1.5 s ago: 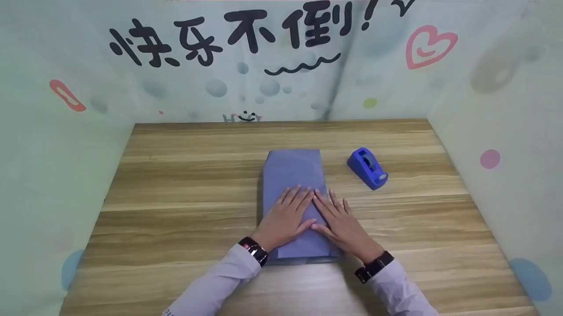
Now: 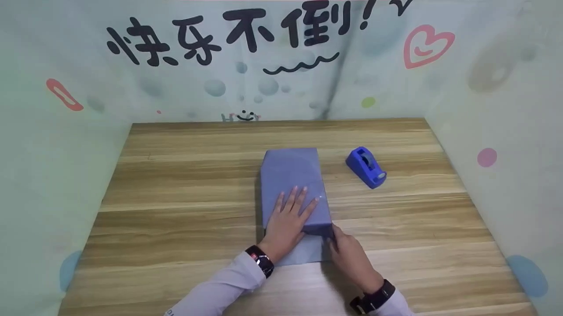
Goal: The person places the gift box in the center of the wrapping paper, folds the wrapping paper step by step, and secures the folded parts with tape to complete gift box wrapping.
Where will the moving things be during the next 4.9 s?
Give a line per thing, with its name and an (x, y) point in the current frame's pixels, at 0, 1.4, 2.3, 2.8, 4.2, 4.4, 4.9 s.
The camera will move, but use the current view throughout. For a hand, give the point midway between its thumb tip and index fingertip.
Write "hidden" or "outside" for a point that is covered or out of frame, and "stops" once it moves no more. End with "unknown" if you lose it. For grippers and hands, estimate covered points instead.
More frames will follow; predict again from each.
left hand: (310, 210) (316, 240) (306, 227) (311, 220) (311, 208) (310, 208) (306, 207)
right hand: (327, 226) (322, 235) (326, 216) (319, 215) (311, 246) (304, 261) (313, 236)

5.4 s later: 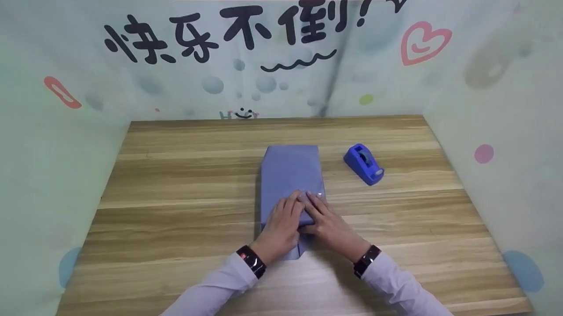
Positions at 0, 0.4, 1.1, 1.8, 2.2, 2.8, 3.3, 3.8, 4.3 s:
left hand: (297, 210) (264, 200) (261, 226) (264, 233) (273, 230) (284, 241) (275, 252) (266, 219) (265, 224)

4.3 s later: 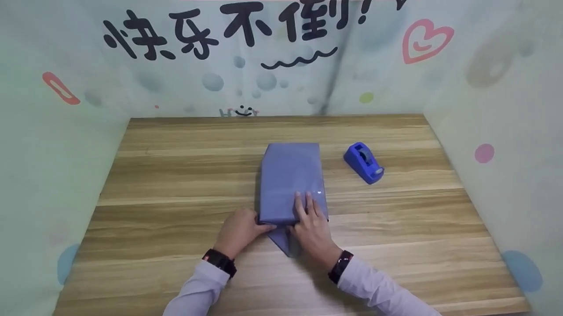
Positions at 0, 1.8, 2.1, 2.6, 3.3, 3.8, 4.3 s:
left hand: (264, 222) (296, 265) (279, 236) (278, 232) (280, 223) (284, 212) (287, 215)
right hand: (293, 216) (292, 219) (295, 215) (301, 221) (298, 220) (299, 222) (304, 220)

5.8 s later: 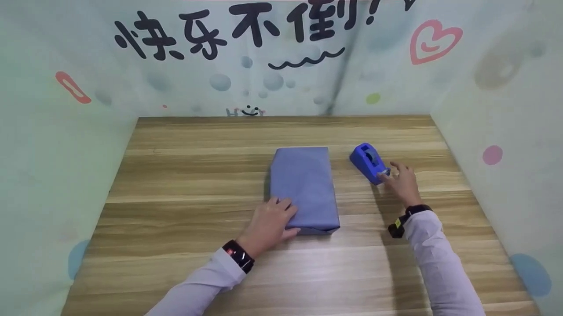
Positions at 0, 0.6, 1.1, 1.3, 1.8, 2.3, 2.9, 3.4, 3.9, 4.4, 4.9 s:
small piece of clear tape: hidden (377, 161) (384, 170) (384, 172) (387, 175) (387, 175) (390, 179) (368, 191) (349, 209) (314, 234) (311, 229)
right hand: (383, 163) (377, 158) (389, 151) (391, 156) (389, 166) (386, 167) (391, 170) (369, 182) (350, 197) (314, 229) (310, 224)

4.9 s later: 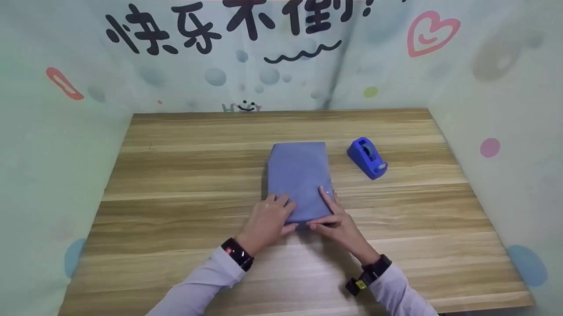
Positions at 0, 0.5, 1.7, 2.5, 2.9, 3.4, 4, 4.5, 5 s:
left hand: (295, 209) (294, 208) (295, 209) (270, 191) (271, 191) (271, 195) (278, 179) stops
right hand: (308, 218) (309, 217) (302, 207) (327, 191) (330, 189) (333, 202) (331, 175) stops

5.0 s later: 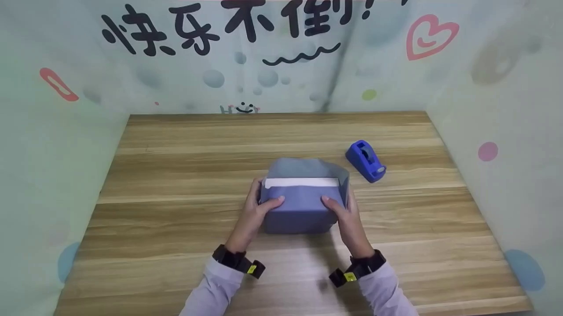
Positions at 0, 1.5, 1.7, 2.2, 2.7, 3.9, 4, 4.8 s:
left hand: (278, 182) (261, 194) (258, 187) (326, 211) (325, 213) (336, 213) stops
right hand: (332, 177) (338, 180) (337, 179) (334, 179) (343, 160) (331, 181) (330, 180) (328, 171)

